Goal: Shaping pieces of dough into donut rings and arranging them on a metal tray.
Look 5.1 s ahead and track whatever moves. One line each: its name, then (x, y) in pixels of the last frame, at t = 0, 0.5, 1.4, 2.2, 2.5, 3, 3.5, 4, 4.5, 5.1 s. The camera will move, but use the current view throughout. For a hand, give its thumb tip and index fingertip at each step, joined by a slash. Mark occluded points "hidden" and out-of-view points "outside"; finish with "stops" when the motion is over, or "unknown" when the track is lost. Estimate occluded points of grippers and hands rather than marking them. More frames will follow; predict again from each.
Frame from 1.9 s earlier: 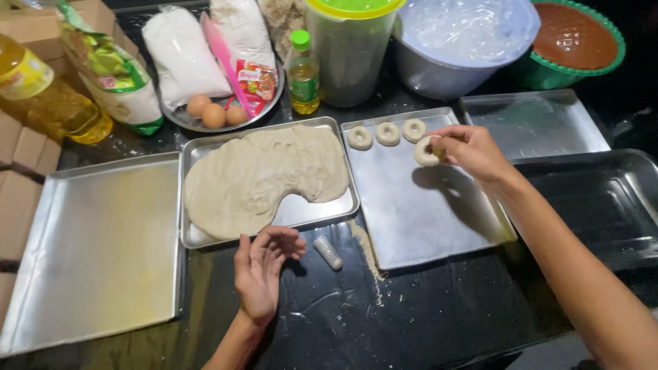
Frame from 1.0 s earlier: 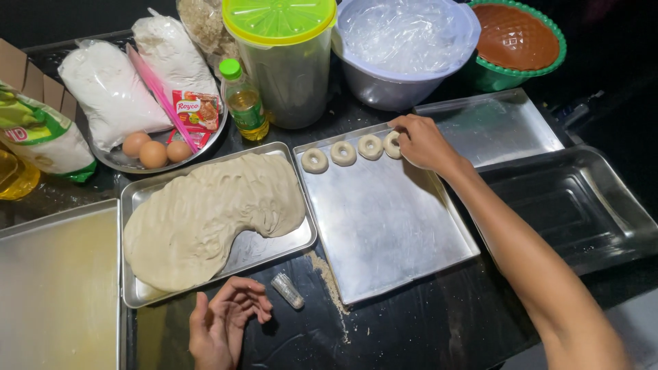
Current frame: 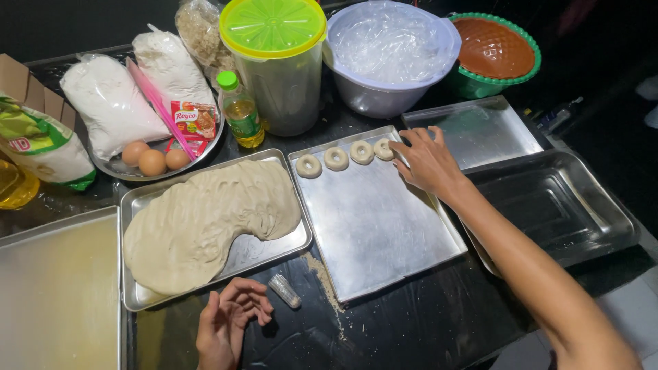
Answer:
small piece of dough: hidden hidden hidden hidden hidden hidden (162, 302) (173, 292) (169, 285) (164, 292)
left hand: (210, 292)/(261, 290) (223, 282)/(266, 283) (231, 286)/(242, 297) (185, 293)/(174, 291) (190, 293)/(177, 285) (151, 291)/(146, 284) (160, 301)/(148, 292) (167, 310)/(154, 291) (170, 297)/(159, 291) (161, 298)/(152, 287)
right hand: (395, 162)/(391, 144) (405, 158)/(404, 141) (325, 191)/(343, 198) (187, 300)/(183, 274) (194, 295)/(194, 276) (190, 294)/(208, 286) (167, 294)/(186, 285) (184, 273)/(185, 272) (183, 284)/(178, 263) (179, 292)/(161, 277)

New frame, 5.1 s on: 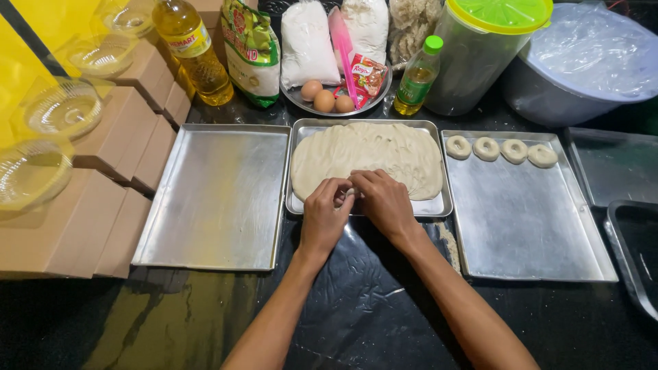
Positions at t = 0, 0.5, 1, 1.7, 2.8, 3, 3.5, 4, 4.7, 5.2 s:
small piece of dough: (353, 192) (359, 189) (357, 190) (357, 193) (370, 192) (371, 192) (369, 190) (374, 189) (375, 192) (382, 186)
left hand: (352, 195)/(350, 183) (352, 202)/(348, 192) (344, 194)/(344, 189) (348, 195)/(350, 178) (363, 200)/(359, 183) (355, 198)/(357, 185) (353, 190)/(358, 180) (362, 204)/(360, 184) (361, 189)/(358, 185) (355, 186)/(351, 181)
right hand: (357, 199)/(352, 180) (372, 193)/(359, 176) (348, 209)/(350, 180) (362, 193)/(357, 183) (364, 193)/(359, 179) (365, 194)/(360, 181) (368, 197)/(365, 188) (364, 199)/(364, 176) (363, 198)/(366, 182) (375, 180)/(378, 178)

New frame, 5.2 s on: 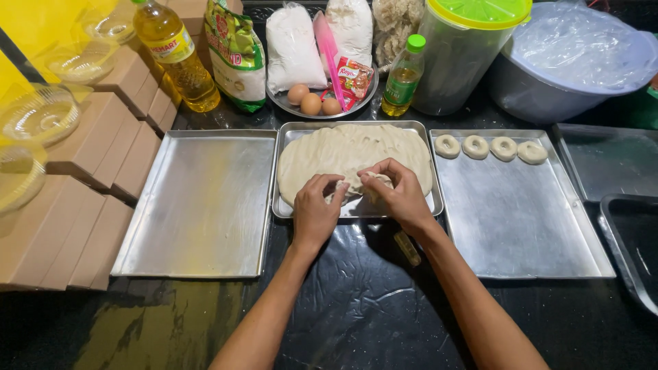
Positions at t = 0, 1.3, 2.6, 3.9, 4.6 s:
small piece of dough: (373, 184) (378, 184) (366, 202) (383, 193) (385, 198)
left hand: (346, 185)/(341, 180) (351, 195)/(348, 185) (348, 200)/(342, 182) (350, 196)/(350, 188) (352, 196)/(350, 188)
right hand: (366, 178)/(368, 176) (372, 166)/(364, 181) (364, 205)/(350, 195) (368, 175)/(379, 181) (377, 158)/(383, 190)

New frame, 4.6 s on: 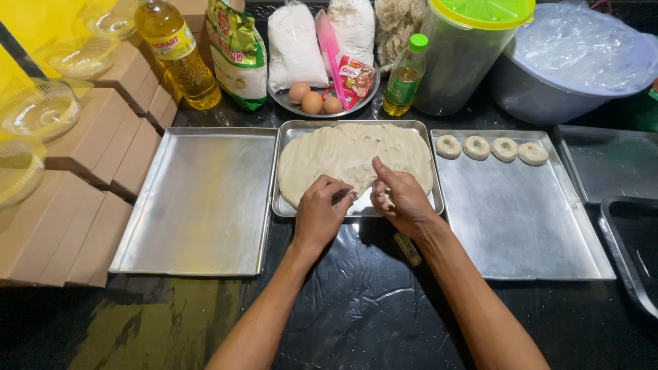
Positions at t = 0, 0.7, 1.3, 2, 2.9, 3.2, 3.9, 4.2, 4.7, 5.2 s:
small piece of dough: (387, 198) (374, 176) (382, 186) (390, 184) (333, 200) (328, 196) (332, 199) (322, 199) (325, 197) (328, 195)
left hand: (353, 196)/(351, 188) (348, 200)/(348, 187) (334, 184)/(334, 181) (334, 178)/(339, 176) (331, 170)/(350, 192) (320, 168)/(341, 188) (321, 170)/(347, 186) (314, 167)/(341, 180) (305, 162)/(318, 198) (342, 178)/(341, 187)
right hand: (380, 159)/(385, 190) (365, 178)/(357, 171) (368, 177)/(351, 180) (389, 159)/(378, 181) (345, 205)/(345, 176) (350, 202)/(347, 182) (341, 197)/(338, 188) (328, 215)/(324, 203) (342, 203)/(339, 188) (355, 192)/(352, 188)

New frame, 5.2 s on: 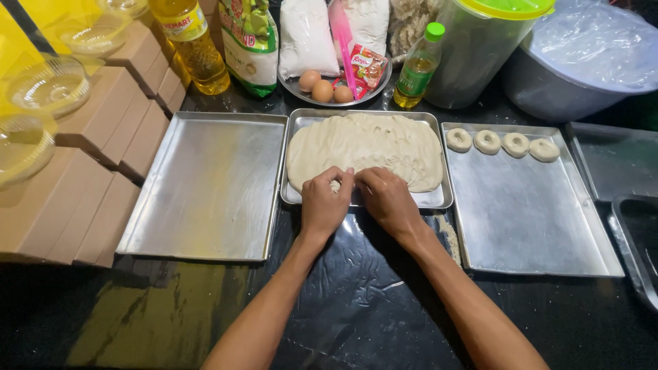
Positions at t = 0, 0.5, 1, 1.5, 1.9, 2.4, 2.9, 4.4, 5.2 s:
small piece of dough: (335, 186) (351, 186) (342, 179) (343, 189) (348, 193) (354, 196) (370, 204) (417, 198) (382, 208)
left hand: (351, 169)/(348, 179) (363, 188)/(361, 174) (349, 174)/(350, 165) (361, 175)/(371, 173) (361, 176)/(371, 177) (351, 168)/(360, 196) (386, 192)/(390, 175) (344, 167)/(376, 169) (339, 166)/(366, 168)
right hand: (363, 185)/(360, 181) (369, 179)/(367, 173) (365, 184)/(357, 163) (359, 195)/(361, 183) (378, 186)/(375, 165) (369, 181)/(367, 172) (397, 182)/(399, 173) (396, 186)/(387, 182) (375, 202)/(361, 195)

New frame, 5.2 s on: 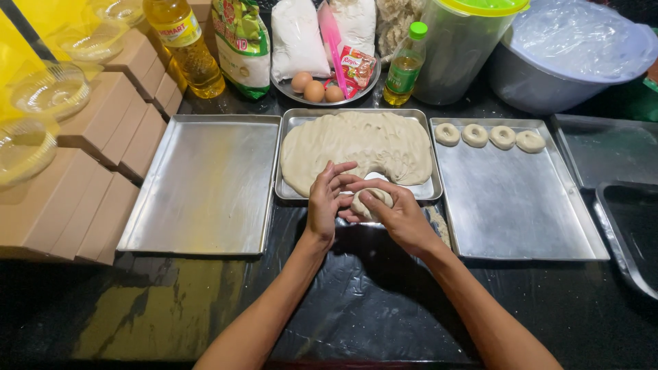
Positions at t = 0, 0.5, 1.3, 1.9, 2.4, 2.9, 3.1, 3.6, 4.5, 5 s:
small piece of dough: (370, 202) (372, 198) (373, 211) (379, 200) hidden hidden hidden (371, 210) (356, 208) (360, 199)
left hand: (327, 164)/(355, 165) (328, 165)/(357, 167) (330, 165)/(362, 169) (331, 167)/(360, 170) (313, 166)/(358, 164) (345, 177)/(403, 183) (356, 182)/(397, 192) (375, 182)/(392, 180) (351, 171)/(361, 204) (370, 181)/(382, 174)
right hand: (362, 197)/(350, 191) (363, 197)/(349, 193) (362, 199)/(347, 189) (363, 195)/(349, 182) (347, 217)/(328, 194) (348, 215)/(355, 165) (362, 195)/(372, 151) (377, 181)/(379, 159) (373, 193)/(371, 176) (388, 186)/(384, 167)

